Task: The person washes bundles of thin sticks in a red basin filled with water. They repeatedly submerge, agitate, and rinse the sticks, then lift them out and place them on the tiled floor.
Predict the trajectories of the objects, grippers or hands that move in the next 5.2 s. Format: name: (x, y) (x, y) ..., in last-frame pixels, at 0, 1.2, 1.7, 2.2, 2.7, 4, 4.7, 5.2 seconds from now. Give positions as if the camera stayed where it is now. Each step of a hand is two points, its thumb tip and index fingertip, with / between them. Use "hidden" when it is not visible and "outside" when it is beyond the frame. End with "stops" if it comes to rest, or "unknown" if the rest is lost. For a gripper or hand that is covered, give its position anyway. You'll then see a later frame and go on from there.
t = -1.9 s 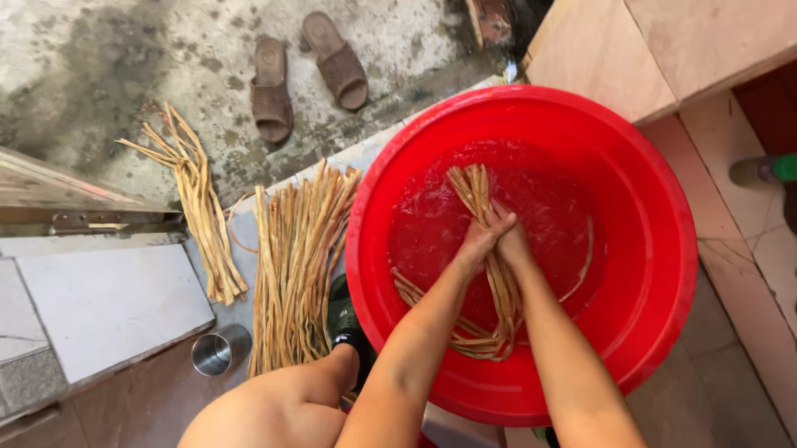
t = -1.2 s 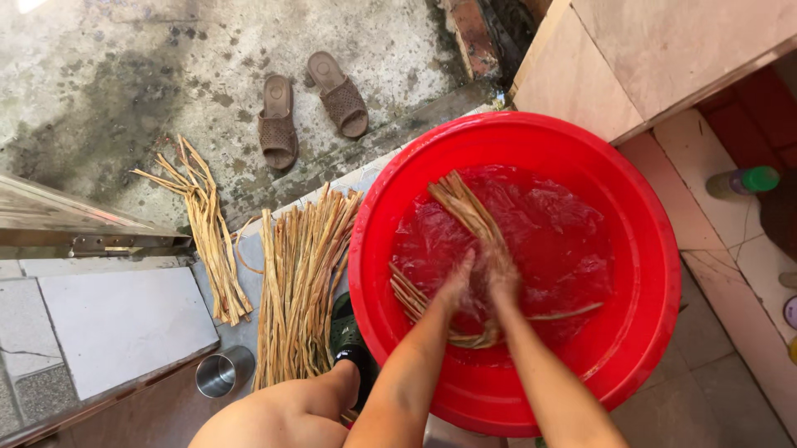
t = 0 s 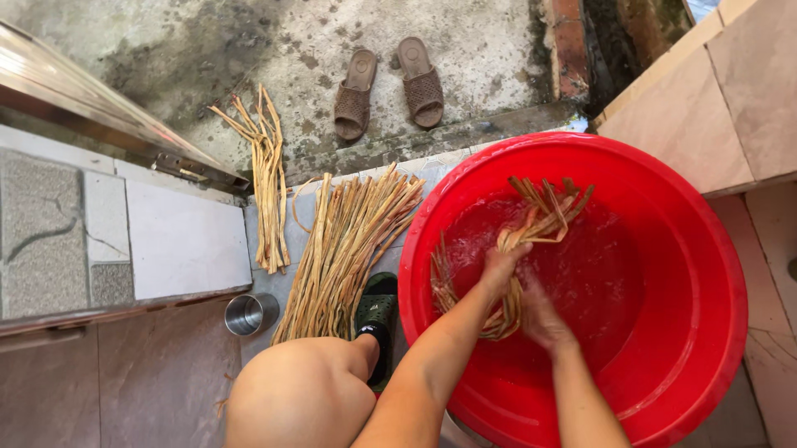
bundle of thin tan sticks: (508, 268) (480, 230) (484, 236) (498, 225) (490, 226) (508, 232) (497, 233) (477, 219)
left hand: (532, 247)/(526, 249) (507, 238)/(515, 239) (503, 246)/(507, 251) (523, 250)/(528, 254) (511, 252)/(513, 257) (528, 263)/(521, 261) (540, 259)/(548, 261) (509, 245)/(520, 249)
right hand: (526, 292)/(518, 281) (488, 269)/(496, 266) (582, 286)/(580, 284) (522, 244)/(526, 246) (510, 262)/(512, 258) (566, 269)/(565, 271) (549, 244)/(550, 246) (490, 258)/(491, 249)

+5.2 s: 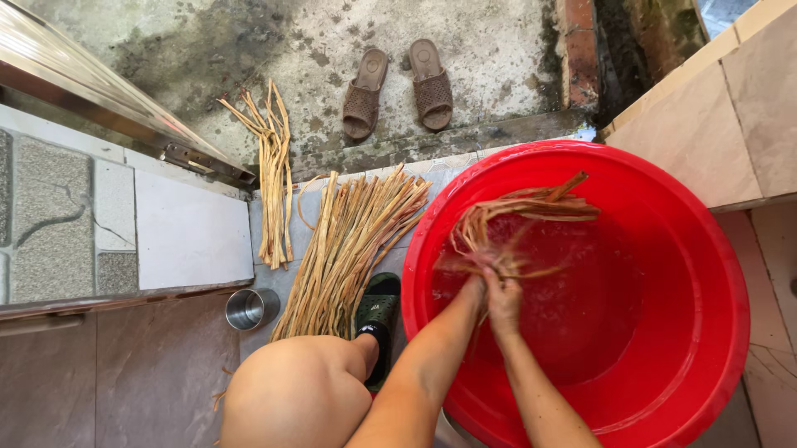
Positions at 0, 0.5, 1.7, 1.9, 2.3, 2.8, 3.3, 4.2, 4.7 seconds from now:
bundle of thin tan sticks: (479, 230) (500, 250) (481, 229) (503, 260) (520, 258) (542, 321) (582, 284) (553, 323) (604, 310)
left hand: (510, 258)/(521, 262) (533, 279)/(542, 287) (504, 260)/(501, 264) (505, 308)/(492, 305) (536, 297)/(528, 300) (517, 378)/(514, 373) (559, 307)/(553, 300) (534, 406)/(527, 389) (563, 287)/(549, 261)
right hand: (491, 270)/(493, 260) (567, 291)/(564, 305) (546, 273)/(582, 260) (509, 300)/(524, 284) (581, 278)/(591, 272) (536, 307)/(535, 304) (636, 314)/(622, 292) (544, 298)/(546, 298) (608, 276)/(607, 273)

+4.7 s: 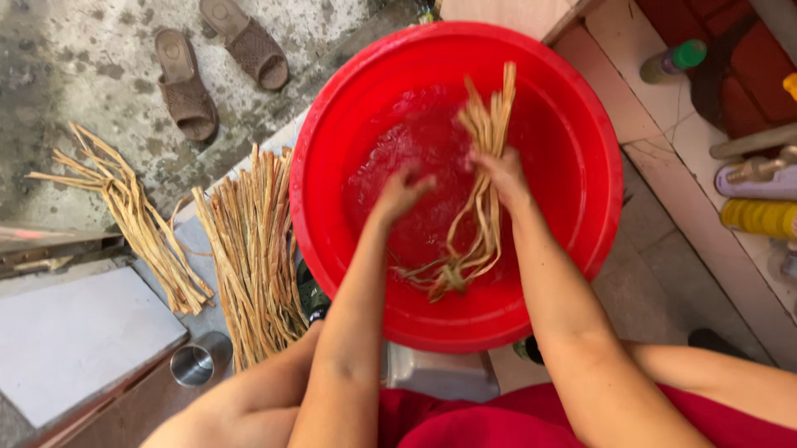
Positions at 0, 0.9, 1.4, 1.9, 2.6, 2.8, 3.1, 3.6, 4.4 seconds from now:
bundle of thin tan sticks: (486, 187) (430, 102) (467, 133) (457, 135) (454, 138) (443, 131) (439, 118) (448, 108) (636, 56)
left hand: (439, 188)/(423, 169) (467, 214)/(465, 188) (527, 253)/(523, 207) (518, 251)/(515, 204) (519, 270)/(521, 228) (513, 244)/(519, 206) (507, 239)/(517, 195) (506, 208)/(503, 181) (346, 226)/(320, 150)
right hand: (474, 154)/(472, 152) (715, 173)/outside (701, 163)/outside (709, 198)/(581, 99) (643, 154)/(626, 130) (674, 105)/(667, 92) (666, 92)/(653, 80) (494, 261)/(503, 92) unknown

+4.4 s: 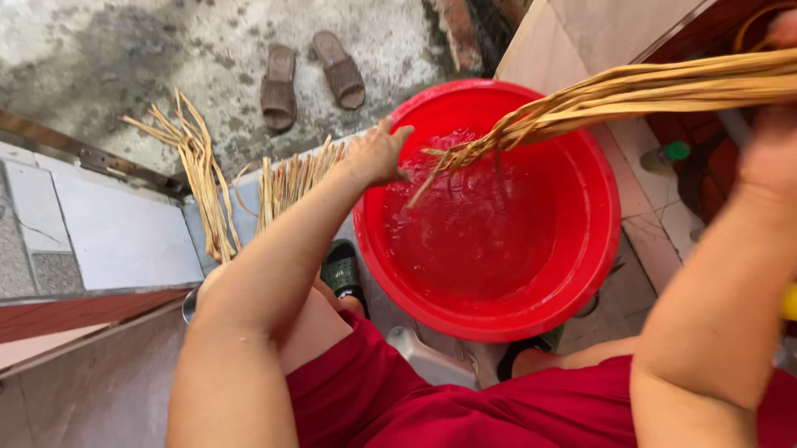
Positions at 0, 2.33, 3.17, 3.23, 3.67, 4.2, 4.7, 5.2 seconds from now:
bundle of thin tan sticks: (623, 95) hidden (199, 189) stops
bundle of thin tan sticks: hidden hidden hidden (276, 261) (276, 257) (256, 270) (150, 239) (278, 60)
right hand: (778, 18)/outside (450, 171)/(444, 159) (436, 204)/(431, 199) (436, 208)/(432, 203) (451, 220)/(445, 214) (450, 225)/(444, 220) (444, 219)/(436, 214) (488, 183)/(493, 118)

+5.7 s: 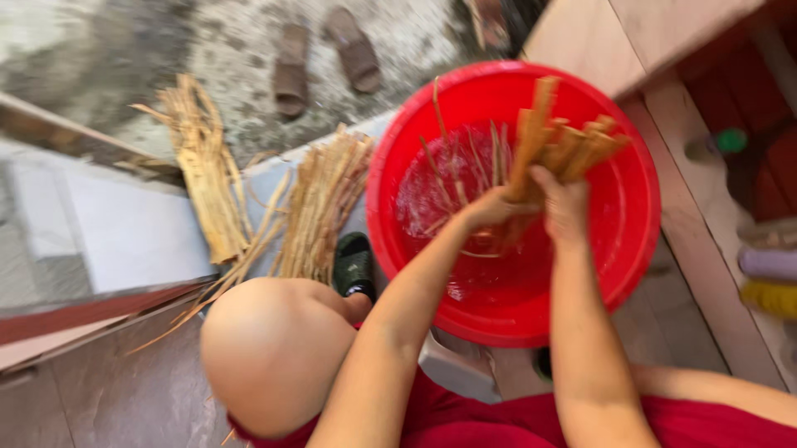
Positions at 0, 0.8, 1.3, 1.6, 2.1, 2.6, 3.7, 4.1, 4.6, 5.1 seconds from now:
bundle of thin tan sticks: (529, 180) (478, 233) (478, 237) (466, 199) (471, 231) (451, 207) (460, 228) (532, 180) (596, 160) (470, 241)
left hand: (534, 209)/(532, 212) (483, 202)/(472, 213) (484, 211)/(476, 211) (475, 178)/(482, 189) (469, 193)/(480, 203) (457, 184)/(471, 185) (473, 194)/(465, 186) (508, 146)/(499, 149) (471, 138)/(484, 135) (435, 218)/(430, 221)
right hand: (538, 171)/(546, 152) (490, 211)/(484, 212) (495, 199)/(489, 201) (479, 173)/(500, 163) (478, 190)/(480, 199) (448, 188)/(477, 171) (481, 208)/(483, 202) (524, 160)/(527, 152) (607, 140)/(617, 134) (493, 226)/(494, 237)

